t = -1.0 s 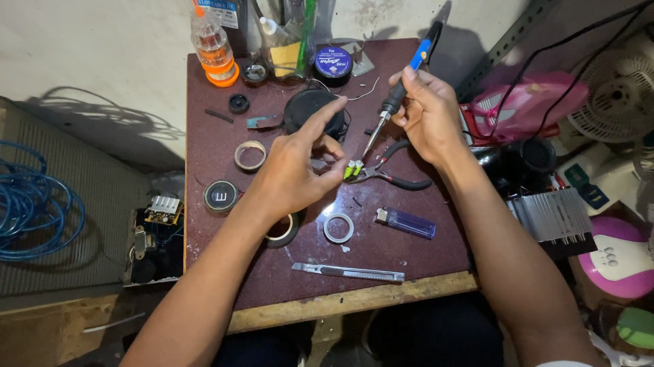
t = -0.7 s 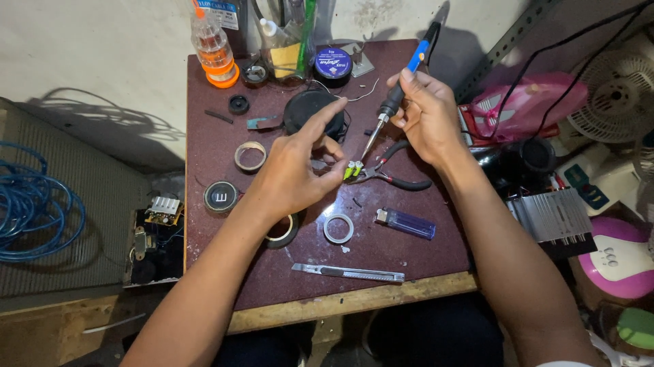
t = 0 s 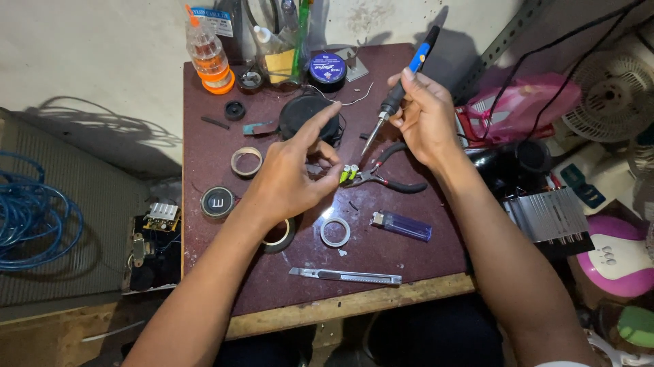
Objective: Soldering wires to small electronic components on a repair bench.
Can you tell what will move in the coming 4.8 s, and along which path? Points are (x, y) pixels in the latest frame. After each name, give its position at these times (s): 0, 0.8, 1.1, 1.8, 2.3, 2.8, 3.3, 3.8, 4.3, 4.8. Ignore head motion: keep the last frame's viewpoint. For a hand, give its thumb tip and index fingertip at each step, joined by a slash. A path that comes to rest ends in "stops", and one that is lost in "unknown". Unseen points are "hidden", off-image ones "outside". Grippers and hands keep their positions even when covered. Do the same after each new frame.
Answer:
blue and black soldering iron: (396, 94) (397, 93) (398, 92) (398, 92) (399, 91) (399, 91) (400, 90) (400, 89) (409, 81) (407, 85)
thin dark wire: hidden hidden hidden hidden hidden hidden hidden hidden (307, 149) (321, 152)
left hand: (334, 170)/(339, 101) (334, 172)/(338, 101) (335, 173)/(340, 103) (336, 172)/(342, 105) (336, 177)/(344, 111) (321, 169)/(336, 107) (311, 186)/(337, 131) (310, 183)/(335, 133) (298, 149)/(308, 157) (312, 154)/(325, 152)
right hand: (405, 68)/(390, 80) (405, 69)/(390, 80) (406, 69)/(391, 80) (407, 68)/(390, 79) (408, 67)/(391, 79) (407, 67)/(391, 79) (410, 70)/(396, 81) (409, 70)/(396, 80) (421, 61)/(401, 69) (419, 65)/(400, 74)

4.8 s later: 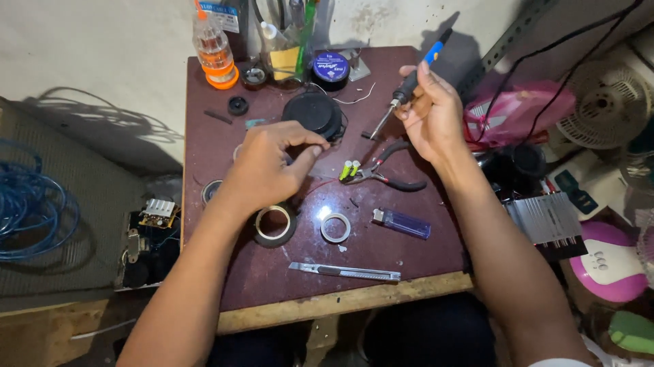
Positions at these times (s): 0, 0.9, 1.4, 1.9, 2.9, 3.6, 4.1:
thin dark wire: (325, 147) (336, 149) (326, 147) (340, 159) (344, 163) stops
left hand: (316, 149)/(328, 147) (331, 149)/(336, 153) (343, 152)/(338, 153) (342, 163)/(335, 163) (343, 168)/(337, 171) (345, 164)/(340, 167) (345, 166)/(341, 167)

